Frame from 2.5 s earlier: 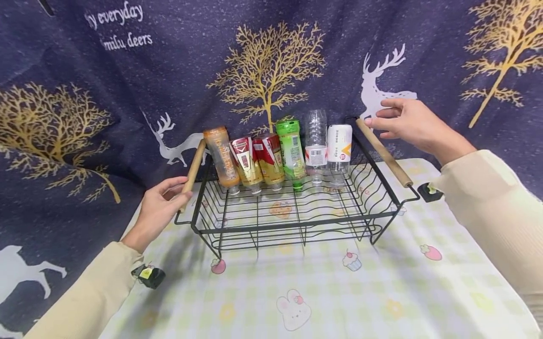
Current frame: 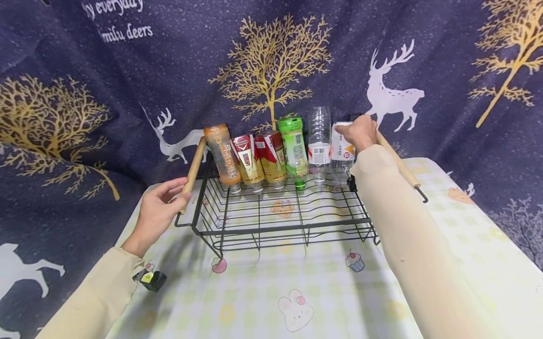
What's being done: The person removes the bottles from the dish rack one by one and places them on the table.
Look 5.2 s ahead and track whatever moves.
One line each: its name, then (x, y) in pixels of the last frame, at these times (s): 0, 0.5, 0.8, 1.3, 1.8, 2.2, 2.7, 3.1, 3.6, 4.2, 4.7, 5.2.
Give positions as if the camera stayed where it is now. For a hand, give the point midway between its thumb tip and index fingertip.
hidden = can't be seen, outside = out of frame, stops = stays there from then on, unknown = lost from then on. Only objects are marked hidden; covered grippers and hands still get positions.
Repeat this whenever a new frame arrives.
clear bottle with white and yellow label: (342, 152) (341, 151) (341, 151) (344, 149) (349, 145) (351, 142) (348, 140) (350, 143) (354, 146) (352, 147) (344, 150) (342, 150)
right hand: (349, 125) (346, 127) (348, 126) (348, 126) (354, 121) (356, 118) (358, 109) (358, 112) (366, 115) (368, 121) (364, 125) (363, 125)

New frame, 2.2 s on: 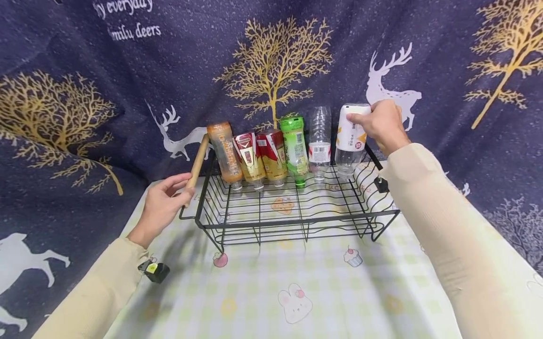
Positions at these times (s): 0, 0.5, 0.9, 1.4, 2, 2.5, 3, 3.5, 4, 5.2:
clear bottle with white and yellow label: (350, 140) (347, 138) (349, 141) (353, 143) (351, 144) (344, 147) (342, 146) (337, 145) (330, 144) (314, 145)
left hand: (191, 182) (191, 182) (191, 182) (190, 183) (191, 184) (190, 181) (189, 176) (193, 172) (201, 171) (241, 175)
right hand: (356, 118) (357, 108) (357, 111) (365, 114) (367, 120) (363, 124) (362, 124) (364, 121) (362, 118) (348, 120)

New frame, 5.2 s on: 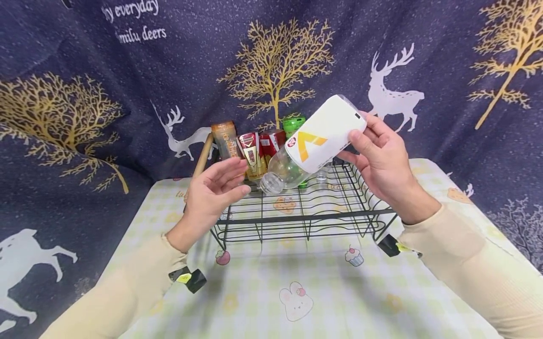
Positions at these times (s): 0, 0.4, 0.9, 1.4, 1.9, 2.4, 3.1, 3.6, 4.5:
clear bottle with white and yellow label: (314, 144) (309, 148) (308, 150) (304, 155) (298, 163) (294, 174) (277, 177) (264, 180) (252, 188)
left hand: (243, 173) (255, 178) (259, 185) (259, 189) (252, 191) (241, 187) (224, 183) (213, 184) (201, 187)
right hand: (348, 120) (344, 129) (343, 133) (337, 136) (335, 147) (337, 164) (353, 165) (372, 162) (403, 157)

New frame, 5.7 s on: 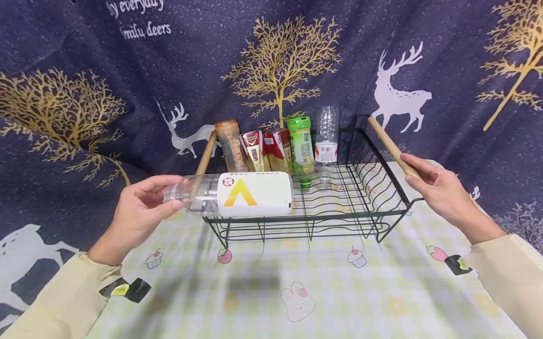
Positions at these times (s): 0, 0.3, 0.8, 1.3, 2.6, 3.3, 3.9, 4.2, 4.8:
clear bottle with white and yellow label: (232, 195) (229, 195) (213, 199) (201, 209) (163, 242) (162, 247) (155, 254) (154, 258) (151, 261)
left hand: (182, 194) (179, 194) (161, 194) (147, 192) (132, 204) (137, 218) (131, 228) (130, 232) (130, 236)

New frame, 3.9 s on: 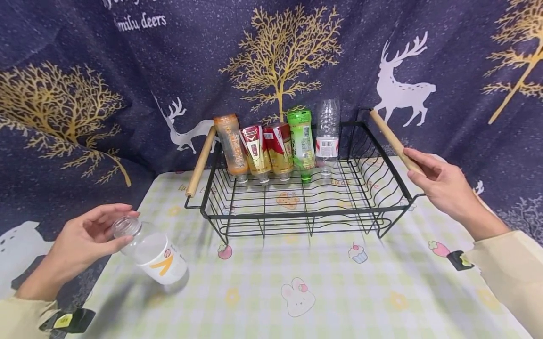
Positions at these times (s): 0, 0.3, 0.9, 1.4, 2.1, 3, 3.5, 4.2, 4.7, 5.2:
clear bottle with white and yellow label: (153, 252) (151, 255) (149, 259) (151, 259) (152, 259) (158, 264) stops
left hand: (128, 225) (128, 229) (128, 234) (133, 233) (134, 236) (143, 207) (166, 192) (189, 184) stops

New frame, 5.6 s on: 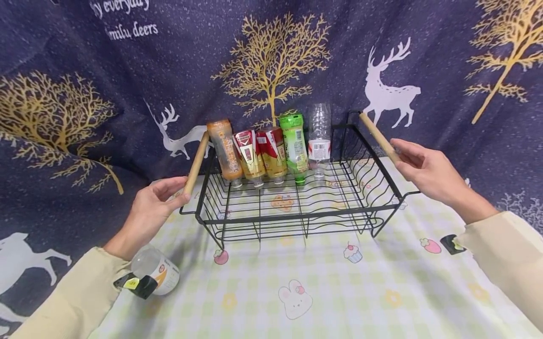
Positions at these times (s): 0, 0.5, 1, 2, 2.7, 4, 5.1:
right hand: (394, 151) (385, 138) (372, 122) (346, 95) (336, 96) (327, 109) (322, 117)

